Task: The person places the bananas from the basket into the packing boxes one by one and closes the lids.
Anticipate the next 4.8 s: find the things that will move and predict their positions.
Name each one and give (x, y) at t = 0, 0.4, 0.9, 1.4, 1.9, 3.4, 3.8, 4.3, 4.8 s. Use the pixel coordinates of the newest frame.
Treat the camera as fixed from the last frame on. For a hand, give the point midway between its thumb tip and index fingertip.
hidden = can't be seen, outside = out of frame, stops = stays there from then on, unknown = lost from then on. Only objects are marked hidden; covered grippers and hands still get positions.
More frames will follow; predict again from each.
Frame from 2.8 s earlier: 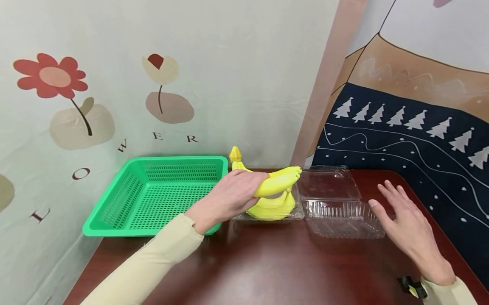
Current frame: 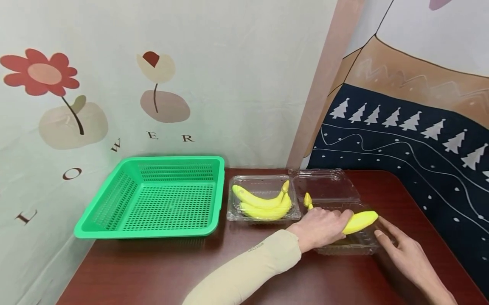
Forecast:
yellow banana bunch: (344, 223) (345, 224) (347, 230) (347, 230) (344, 230) (340, 234) stops
left hand: (341, 229) (345, 233) (350, 238) (350, 237) (343, 232) (304, 208) (301, 207) (299, 206) (302, 199)
right hand: (373, 224) (371, 227) (371, 230) (374, 221) (370, 208) (356, 198) (354, 198) (354, 198) (362, 197)

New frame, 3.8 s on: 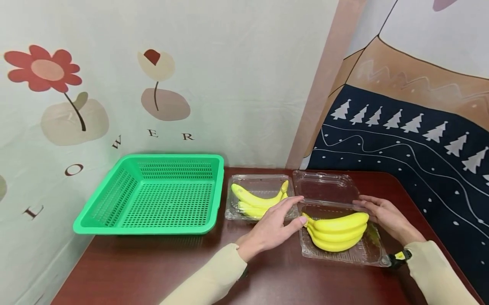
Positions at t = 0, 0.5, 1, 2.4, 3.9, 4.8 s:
clear plastic clamshell box: (337, 219) (336, 218) (340, 215) (340, 214) (346, 226) (348, 237)
left hand: (299, 207) (298, 206) (301, 199) (298, 173) (306, 191) (311, 213)
right hand: (354, 199) (354, 199) (361, 199) (359, 196) (390, 196) (397, 217)

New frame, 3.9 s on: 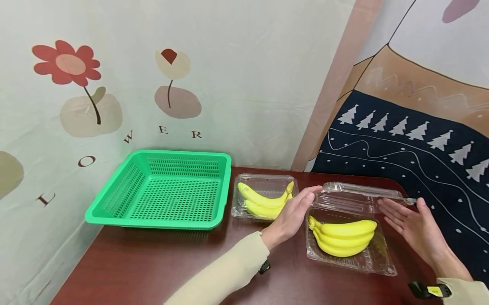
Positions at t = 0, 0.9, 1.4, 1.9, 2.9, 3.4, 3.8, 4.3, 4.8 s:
clear plastic clamshell box: (351, 225) (353, 235) (354, 237) (354, 236) (354, 236) (353, 236) (352, 236) stops
left hand: (312, 191) (316, 212) (317, 227) (316, 238) (314, 248) (314, 240) (312, 242) (306, 245) (310, 248)
right hand: (394, 200) (400, 220) unknown

